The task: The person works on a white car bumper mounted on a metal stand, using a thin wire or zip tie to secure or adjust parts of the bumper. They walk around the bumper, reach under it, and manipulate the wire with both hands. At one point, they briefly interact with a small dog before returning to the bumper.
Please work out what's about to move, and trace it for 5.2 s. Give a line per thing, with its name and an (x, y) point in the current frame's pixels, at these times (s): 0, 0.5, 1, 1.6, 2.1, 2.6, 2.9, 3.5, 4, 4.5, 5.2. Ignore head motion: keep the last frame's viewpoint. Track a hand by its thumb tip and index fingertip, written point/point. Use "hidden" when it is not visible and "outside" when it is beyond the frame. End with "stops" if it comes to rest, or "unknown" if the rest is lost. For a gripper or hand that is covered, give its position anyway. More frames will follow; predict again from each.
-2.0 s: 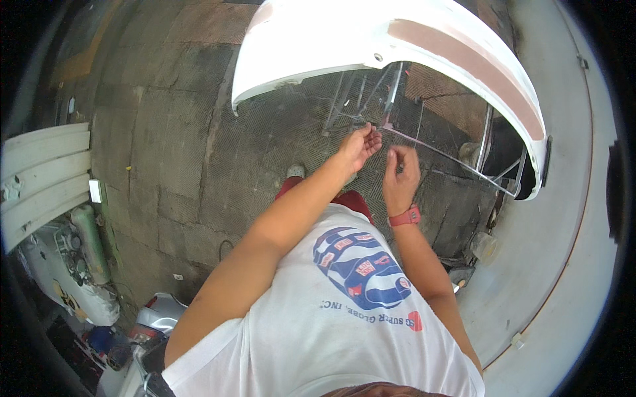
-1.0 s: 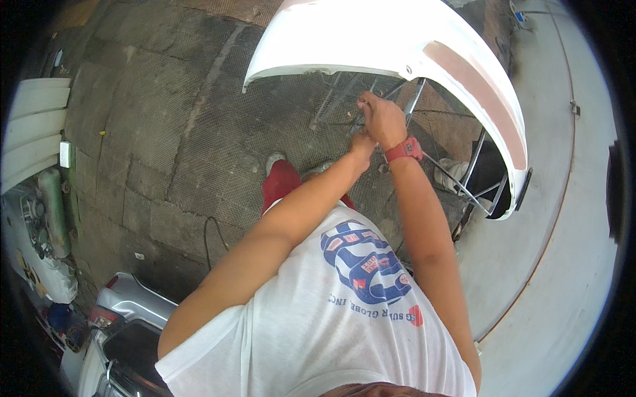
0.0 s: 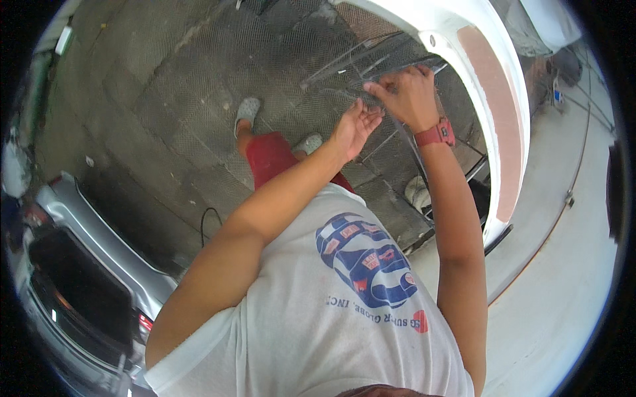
left hand: (359, 97)/(365, 106) (366, 99)/(373, 99) (360, 92)/(367, 91) (356, 88)/(361, 88) (359, 89)/(366, 90) (352, 92)/(359, 94) (348, 90)/(356, 93) (360, 92)/(366, 92) (360, 99)/(365, 105) (344, 111)/(349, 118) (351, 84)/(352, 83)
right hand: (369, 86)/(385, 87) (373, 77)/(386, 73) (375, 69)/(385, 64) (374, 67)/(383, 64) (372, 69)/(376, 64) (367, 72)/(373, 65) (368, 73)/(373, 65) (357, 79)/(362, 72) (353, 121)/(357, 109) (353, 124)/(353, 123) (346, 112)/(345, 109)

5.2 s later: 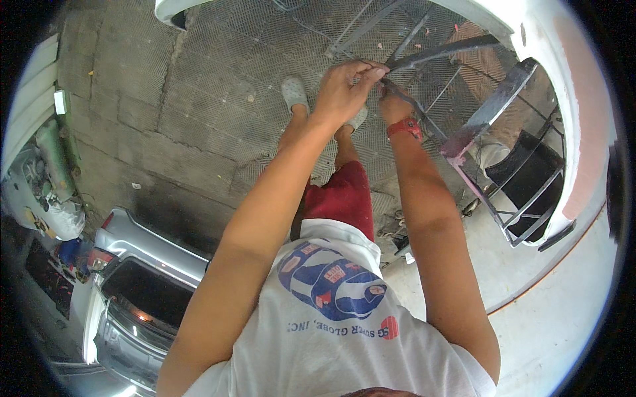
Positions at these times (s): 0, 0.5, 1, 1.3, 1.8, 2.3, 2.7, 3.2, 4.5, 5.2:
thin tie wire: (372, 71) (372, 69) (359, 62) (372, 61) (363, 58) (363, 58) (359, 58) (359, 58) (324, 85) (338, 77)
left hand: (382, 74)/(384, 70) (384, 76)/(387, 69) (386, 75)/(383, 69) (386, 74)/(385, 67) (388, 71)/(384, 66) (387, 74)/(385, 67) (384, 73)/(382, 68) (382, 74)/(382, 69) (325, 84)/(316, 80) (336, 68)/(342, 72)
right hand: (386, 89)/(384, 84) (391, 87)/(392, 79) (398, 79)/(398, 68) (372, 83)/(370, 79) (311, 86)/(313, 80) (370, 97)/(355, 101) (403, 108)/(401, 108) (367, 95)/(363, 94) (346, 77)/(341, 77) (343, 69)/(337, 71)

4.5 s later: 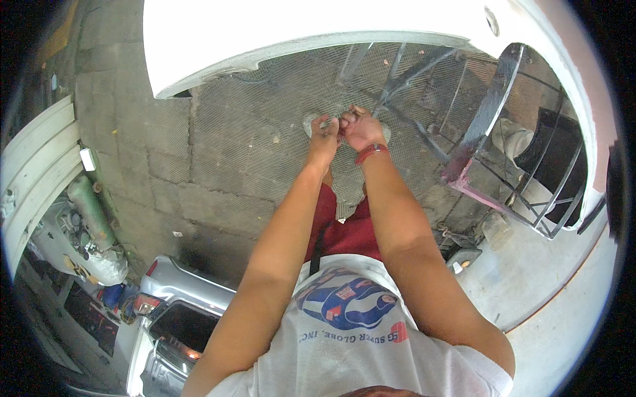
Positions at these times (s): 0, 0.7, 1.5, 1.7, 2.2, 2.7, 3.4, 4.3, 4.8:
thin tie wire: (337, 120) (349, 110) hidden hidden hidden hidden hidden hidden hidden
left hand: (338, 120)/(329, 116) (344, 102)/(351, 104) (378, 102)/(375, 79) (378, 91)/(372, 76) (374, 73)/(383, 78) (387, 91)/(384, 87) (374, 93)/(368, 88) (350, 98)/(345, 77) (450, 165)/(442, 130)
right hand: (357, 107)/(352, 108) (351, 100)/(347, 102) (391, 166)/(388, 164) (388, 173)/(385, 169) (377, 176)/(378, 173) (390, 181)/(392, 178) (401, 186)/(402, 181) (394, 212)/(395, 207) (407, 236)/(408, 232)

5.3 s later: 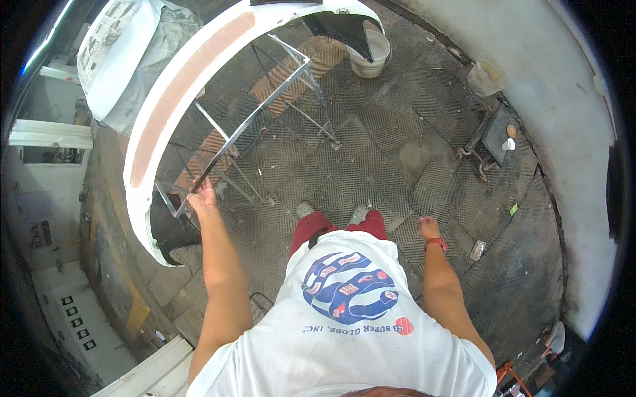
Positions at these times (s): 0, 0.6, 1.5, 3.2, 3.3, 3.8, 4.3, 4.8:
white car bumper with pinkish primer stripe: (179, 84) (179, 84) (179, 84) (191, 90) (192, 90) (196, 79) (189, 86) (197, 76)
left hand: (187, 190)/(191, 183) (182, 194)/(185, 187) (302, 172)/(299, 178) (333, 94)/(304, 75) (333, 93)/(304, 74) unknown
right hand: (419, 218)/(423, 219) (424, 224)/(426, 224) (434, 188)/(434, 190) (371, 17)/(357, 24) (371, 18)/(358, 25) (377, 22)/(362, 34) (375, 20)/(362, 31) (354, 61)/(360, 77)

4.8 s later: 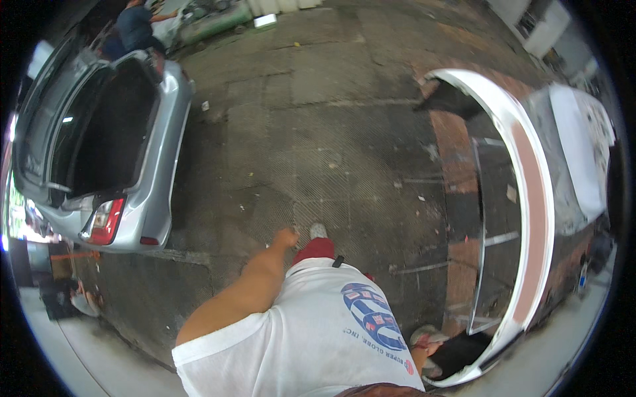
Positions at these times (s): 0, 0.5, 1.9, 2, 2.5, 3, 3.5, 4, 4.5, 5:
short piece of thin wire: hidden hidden hidden hidden hidden hidden hidden (347, 25) outside outside
left hand: (300, 234)/(292, 233) (273, 190)/(269, 193) (275, 30)/(272, 36) (278, 22)/(276, 28) (295, 6)/(292, 11) outside outside outside/(322, 2) outside/(327, 2) outside
right hand: (443, 343)/(430, 336) (402, 218)/(404, 222) (374, 84)/(375, 89) (370, 76)/(370, 81) outside (342, 4)/(347, 7) (342, 24)/(348, 27) (342, 24)/(347, 27) outside outside

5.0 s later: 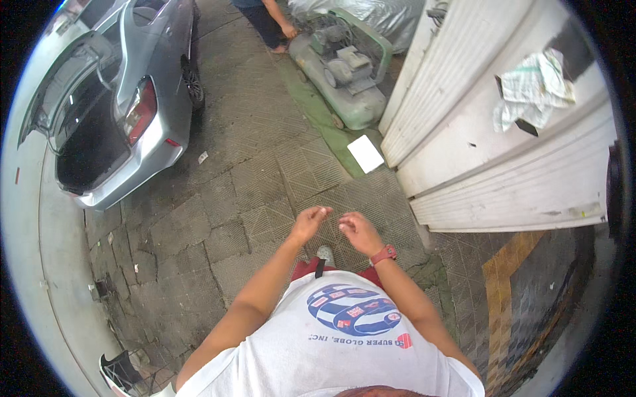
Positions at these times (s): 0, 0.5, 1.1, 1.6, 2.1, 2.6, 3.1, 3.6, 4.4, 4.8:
left hand: (324, 211)/(329, 212) (240, 200)/(243, 201) (228, 169)/(231, 172) (199, 127)/(203, 130) (196, 124)/(199, 129) (189, 103)/(192, 113) (190, 87)/(192, 97) (194, 95)/(197, 106) (187, 130)/(190, 137) (190, 106)/(193, 117)
right hand: (344, 226)/(343, 223) (402, 254)/(406, 256) (324, 52)/(330, 45) (286, 30)/(291, 21) (289, 28)/(293, 24) (296, 32)/(298, 30) (301, 34)/(306, 30) (262, 54)/(267, 51) (305, 17)/(307, 16) (315, 26)/(315, 25)

